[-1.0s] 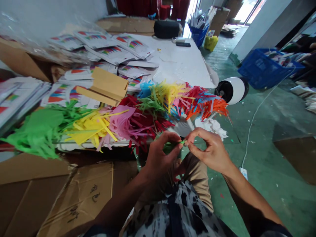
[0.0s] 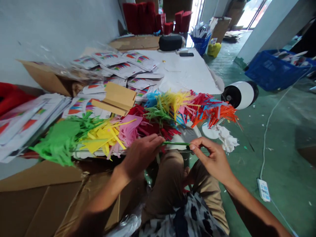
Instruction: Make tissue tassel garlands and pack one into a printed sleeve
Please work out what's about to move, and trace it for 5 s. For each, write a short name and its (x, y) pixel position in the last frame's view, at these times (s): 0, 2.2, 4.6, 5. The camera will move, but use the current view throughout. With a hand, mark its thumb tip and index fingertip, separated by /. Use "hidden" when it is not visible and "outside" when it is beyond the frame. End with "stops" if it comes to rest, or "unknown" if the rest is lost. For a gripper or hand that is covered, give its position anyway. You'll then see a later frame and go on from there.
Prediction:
left hand: (164, 145)/(164, 147) (156, 165)/(167, 162) outside outside
right hand: (192, 147)/(191, 149) (260, 185)/(242, 177) unknown

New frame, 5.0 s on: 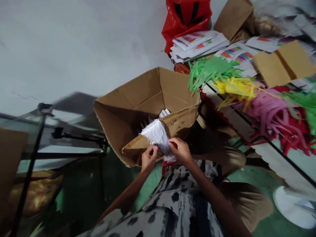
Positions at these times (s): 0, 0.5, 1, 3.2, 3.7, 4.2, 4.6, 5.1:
white garland string: hidden (166, 130) (169, 129) outside outside (245, 217) (235, 202) (244, 211)
left hand: (157, 148)/(158, 151) (161, 151)/(162, 154) (168, 144)/(170, 145) unknown
right hand: (171, 142)/(168, 143) (168, 131)/(166, 130) (174, 130)/(175, 132) unknown

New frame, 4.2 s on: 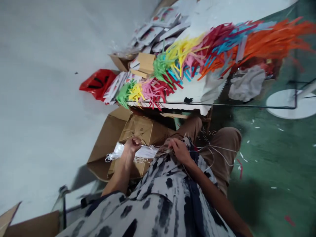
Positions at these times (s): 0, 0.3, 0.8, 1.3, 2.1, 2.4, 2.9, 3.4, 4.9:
white garland string: (193, 150) (178, 147) (189, 147) (189, 150) (202, 152) (200, 156) (214, 86) (233, 10) (233, 26)
left hand: (135, 130)/(140, 130) (145, 136)/(139, 140) (127, 136)/(122, 139) (112, 105)/(120, 124) (192, 159)/(187, 161) (188, 157)/(185, 160) (195, 81)/(215, 84) outside (224, 17)/(219, 27)
right hand: (169, 140)/(167, 146) (143, 150)/(149, 152) unknown

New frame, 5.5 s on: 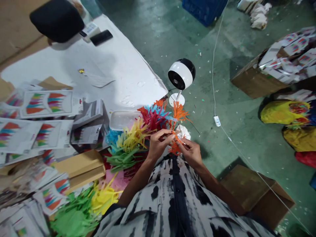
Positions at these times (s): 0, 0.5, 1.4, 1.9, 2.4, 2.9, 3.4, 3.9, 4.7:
white garland string: (181, 141) (177, 141) (176, 143) (176, 146) (176, 148) (179, 138) (176, 139) (174, 145) (176, 146)
orange tissue tassel: (175, 144) (172, 151) (172, 150) (170, 155) (169, 163) (166, 161) (170, 156) stops
left hand: (174, 136)/(174, 134) (174, 136)/(172, 135) (172, 136)/(170, 137) (170, 142)/(170, 144) (173, 152)/(170, 148) (167, 146)/(164, 145) (172, 142)/(171, 139) (171, 143)/(171, 141) (172, 147)/(176, 147)
right hand: (177, 142)/(174, 144) (176, 142)/(175, 148) (173, 143)/(171, 145) (170, 147)/(167, 144) (173, 150)/(168, 149) (178, 144)/(175, 146) (178, 145)/(171, 148) (175, 149)/(174, 154) (174, 148)/(174, 145)

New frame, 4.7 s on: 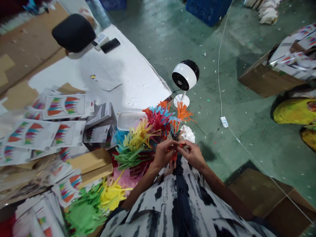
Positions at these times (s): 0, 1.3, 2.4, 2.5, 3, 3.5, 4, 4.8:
white garland string: (180, 145) (175, 140) (174, 136) (174, 136) (176, 137) (177, 136) stops
orange tissue tassel: (173, 154) (165, 150) (171, 147) (171, 147) (171, 149) (170, 151) stops
blue tissue tassel: hidden (167, 119) (172, 137) (171, 138) (172, 139) (171, 141) (172, 142) (174, 144)
left hand: (176, 147)/(179, 147) (169, 131)/(171, 130) (174, 130)/(173, 130) (174, 130)/(173, 128) (175, 133)/(172, 133) (170, 130)/(169, 132) (174, 133)/(173, 135) (177, 137)/(175, 138)
right hand: (178, 148)/(178, 144) (177, 142)/(177, 146) (174, 137)/(174, 140) (174, 138)/(174, 140) (175, 137)/(176, 141) (177, 138)/(176, 140) stops

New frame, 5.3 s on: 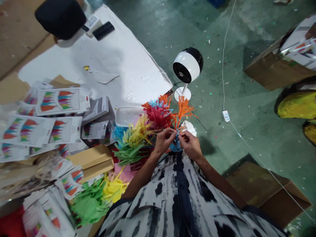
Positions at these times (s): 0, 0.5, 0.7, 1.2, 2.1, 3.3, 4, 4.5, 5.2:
blue tissue tassel: (175, 145) (173, 141) (176, 140) (170, 137) hidden hidden hidden hidden hidden
red tissue tassel: hidden hidden hidden (158, 116) (172, 131) (171, 140) (175, 140) stops
left hand: (177, 133)/(176, 135) (179, 135)/(178, 135) (181, 142)/(178, 142) (165, 128)/(168, 129) (180, 131)/(178, 132) (173, 134)/(171, 134) (177, 139)/(177, 138) (177, 138)/(178, 137) (179, 136)/(180, 132)

